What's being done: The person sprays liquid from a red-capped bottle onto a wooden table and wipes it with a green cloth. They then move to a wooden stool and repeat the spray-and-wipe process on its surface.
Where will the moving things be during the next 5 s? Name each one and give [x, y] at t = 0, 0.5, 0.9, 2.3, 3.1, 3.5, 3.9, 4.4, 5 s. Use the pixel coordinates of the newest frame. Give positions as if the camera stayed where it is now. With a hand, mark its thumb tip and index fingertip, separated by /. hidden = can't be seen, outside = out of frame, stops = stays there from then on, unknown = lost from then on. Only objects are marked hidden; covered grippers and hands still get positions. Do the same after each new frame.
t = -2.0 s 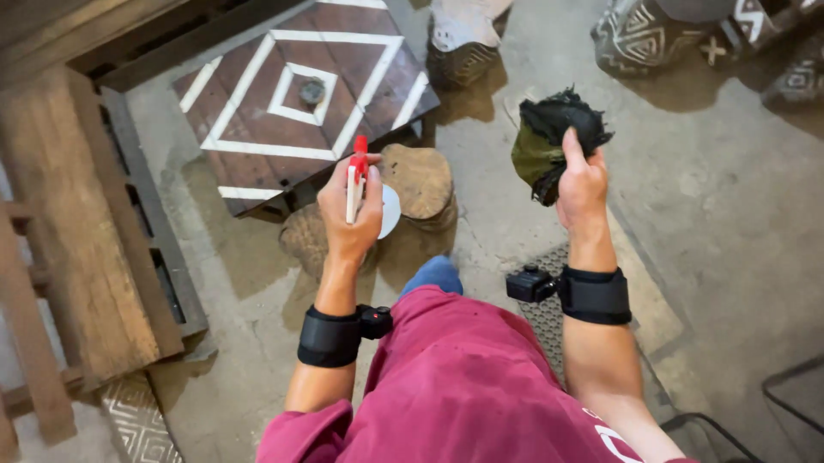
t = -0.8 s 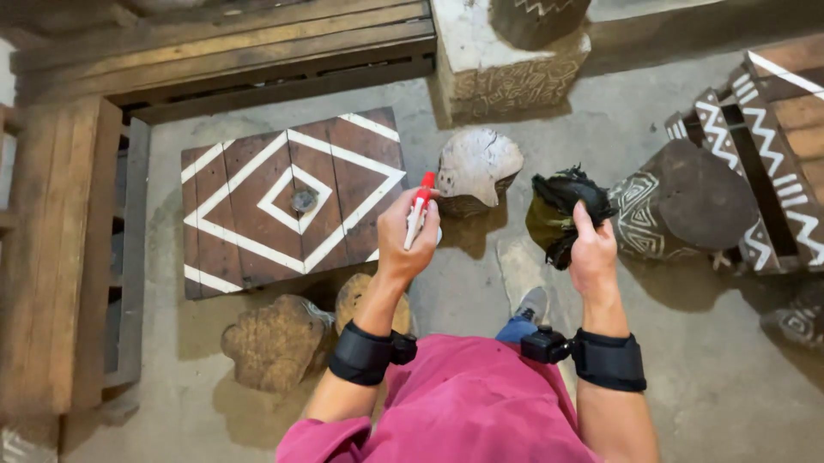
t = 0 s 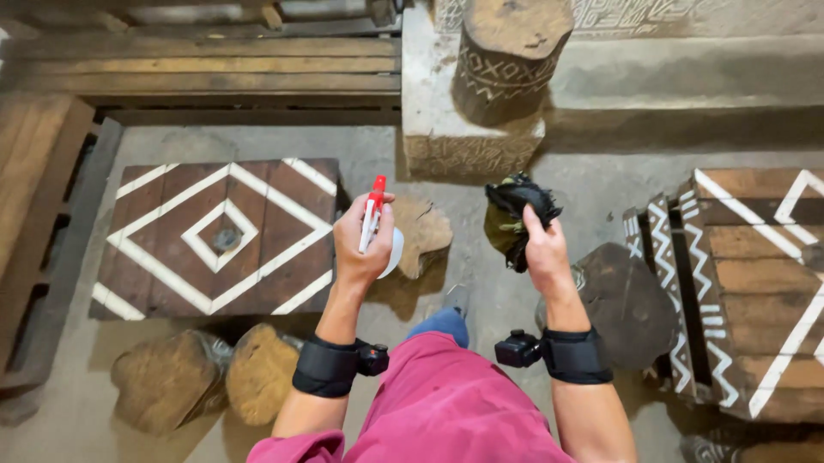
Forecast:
white spray bottle with red nozzle: [376, 225] [443, 103] [477, 64] [495, 18] [505, 27] outside outside outside outside
green and black cloth: [518, 216] [564, 105] [585, 60] outside outside outside outside [517, 14] outside
left hand: [387, 207]/[390, 199] [454, 91]/[455, 84] [485, 50]/[484, 46] [503, 13]/[496, 14] [517, 17]/[504, 35] outside outside outside outside
right hand: [527, 207]/[518, 192] [574, 96]/[561, 90] [598, 44]/[586, 42] outside outside outside outside [511, 38]/[501, 18] [493, 2]/outside

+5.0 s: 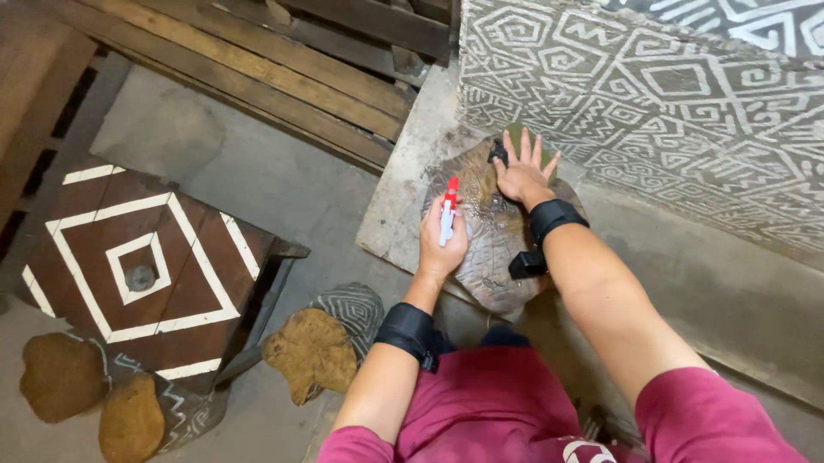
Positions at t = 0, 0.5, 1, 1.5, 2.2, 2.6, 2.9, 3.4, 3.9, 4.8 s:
white spray bottle with red nozzle: [448, 217] [448, 218] [448, 216] [447, 233] [402, 233] [426, 223] [430, 224] [376, 234] [403, 233] [462, 221]
green and black cloth: [516, 145] [491, 154] [503, 145] [471, 154] [436, 199] [520, 164] [532, 167] [448, 198] [466, 202] [528, 167]
left hand: [457, 211]/[458, 200] [457, 208]/[458, 198] [456, 207]/[455, 198] [455, 221]/[455, 211] [406, 218]/[403, 205] [430, 210]/[427, 201] [436, 213]/[435, 204] [381, 220]/[376, 207] [412, 219]/[410, 208] [470, 208]/[466, 197]
right hand: [494, 159]/[506, 129] [466, 183]/[459, 156] [483, 173]/[485, 137] [455, 180]/[448, 153] [436, 231]/[418, 207] [503, 187]/[503, 157] [508, 184]/[514, 154] [428, 225]/[420, 199] [448, 229]/[441, 199] [509, 191]/[504, 161]

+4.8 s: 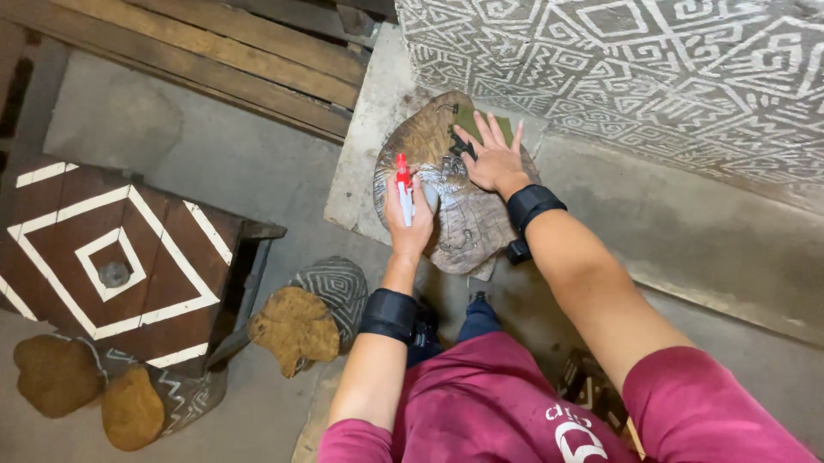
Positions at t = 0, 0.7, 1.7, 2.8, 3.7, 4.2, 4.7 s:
white spray bottle with red nozzle: [408, 194] [409, 196] [338, 237] [434, 199] [347, 253] [370, 251] [428, 238]
green and black cloth: [480, 130] [514, 150] [391, 195] [516, 151] [472, 208] [418, 221] [497, 194]
left hand: [415, 180]/[410, 169] [417, 181]/[412, 172] [343, 223]/[340, 213] [443, 183]/[439, 173] [355, 239]/[354, 228] [375, 238]/[371, 225] [436, 222]/[432, 210]
right hand: [463, 156]/[456, 126] [493, 178]/[496, 145] [380, 234]/[364, 204] [495, 181]/[495, 146] [440, 232]/[444, 196] [413, 260]/[394, 229] [488, 230]/[475, 193]

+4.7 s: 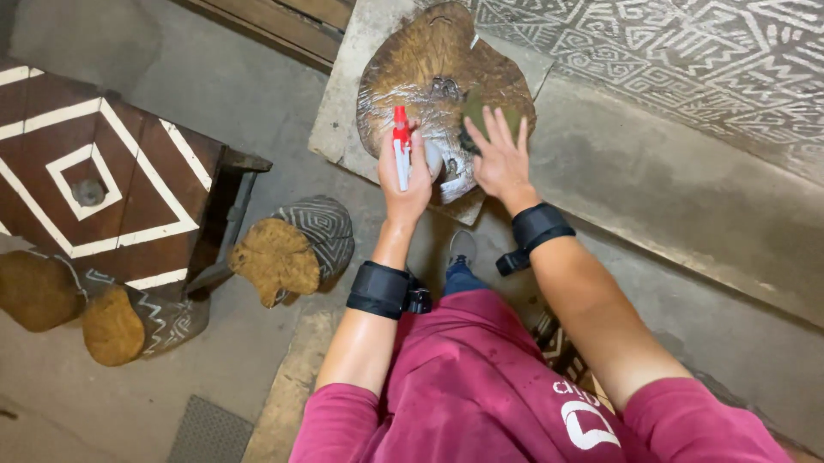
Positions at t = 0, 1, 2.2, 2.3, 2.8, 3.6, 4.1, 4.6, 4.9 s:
white spray bottle with red nozzle: [407, 154] [333, 215] [200, 340] [202, 335] [184, 339] [161, 316] [109, 340] [97, 361] [108, 345]
green and black cloth: [488, 121] [421, 170] [253, 260] [240, 257] [210, 268] [198, 246] [91, 304] [114, 284] [122, 293]
left hand: [417, 137]/[414, 124] [339, 200]/[339, 188] [214, 329]/[197, 319] [216, 324]/[205, 315] [188, 319]/[179, 309] [127, 293]/[111, 280] [86, 318]/[81, 301] [65, 337]/[64, 318] [62, 319]/[58, 303]
right hand: [475, 160]/[464, 118] [393, 197]/[392, 165] [243, 255]/[247, 254] [232, 249]/[237, 251] [226, 238]/[221, 222] [260, 217]/[255, 186] [210, 310]/[168, 283] [168, 287]/[166, 268] [183, 271]/[165, 260]

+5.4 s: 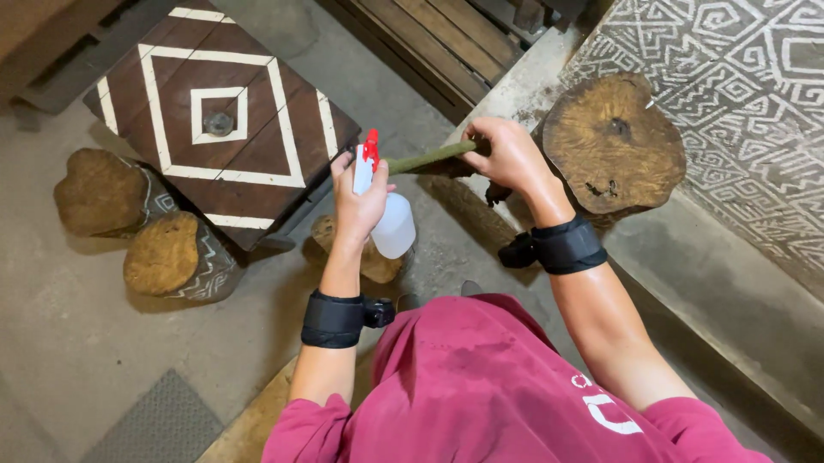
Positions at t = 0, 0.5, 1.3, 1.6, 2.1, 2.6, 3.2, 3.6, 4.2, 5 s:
white spray bottle with red nozzle: [380, 198] [402, 183] [422, 189] [430, 190] [400, 188] [320, 199] [254, 235] [247, 285] [178, 334] outside
green and black cloth: [431, 157] [454, 131] [437, 141] [435, 132] [478, 117] [439, 154] [437, 213] [431, 258] [392, 283] [241, 321]
left hand: [383, 163]/[379, 160] [409, 156]/[403, 149] [432, 163]/[430, 174] [443, 170]/[445, 173] [408, 168]/[407, 159] [331, 184]/[331, 175] [264, 222]/[273, 204] [259, 271]/[264, 252] [185, 317]/[190, 299] outside
right hand: [461, 152]/[467, 141] [477, 128]/[484, 134] [456, 135]/[435, 155] [447, 133]/[432, 144] [522, 106]/[483, 99] [461, 140]/[450, 132] [453, 215]/[448, 194] [436, 261]/[441, 237] [415, 289]/[399, 261] [259, 333]/[249, 296]

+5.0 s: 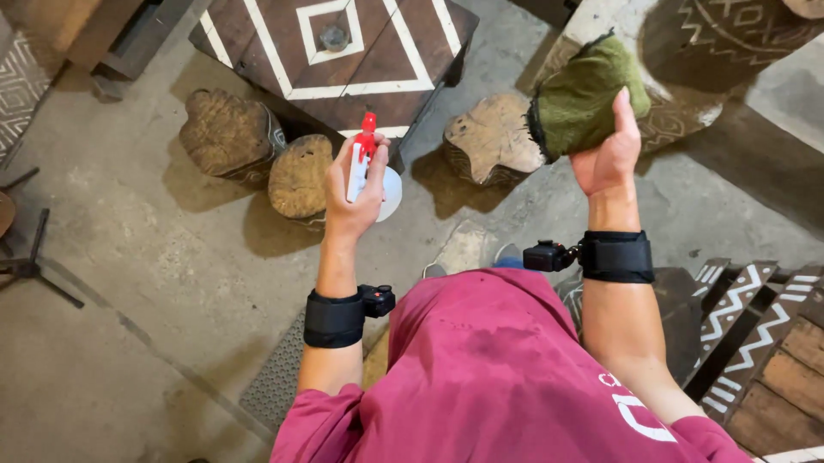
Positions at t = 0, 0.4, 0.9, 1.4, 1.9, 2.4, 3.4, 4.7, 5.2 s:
white spray bottle with red nozzle: [368, 174] [391, 150] [591, 41] [587, 73] [552, 70] [523, 88] [481, 131] [462, 110] [450, 103]
green and black cloth: [582, 99] [592, 83] [585, 95] [580, 111] [638, 84] [641, 85] [549, 124] [535, 113] [510, 102]
left hand: [384, 150]/[385, 141] [408, 126]/[399, 109] [633, 52]/outside [610, 50]/[606, 37] [572, 48]/[569, 43] [541, 77]/[538, 74] [492, 126]/[483, 131] [475, 103]/[468, 98] [461, 95]/[456, 94]
right hand: [627, 90]/[591, 69] [633, 75]/[599, 54] [600, 70]/[571, 62] [598, 92]/[572, 89] [671, 68]/[646, 64] [672, 74]/[656, 70] [558, 120]/[556, 115] [518, 116]/[541, 104] [491, 103]/[502, 84]

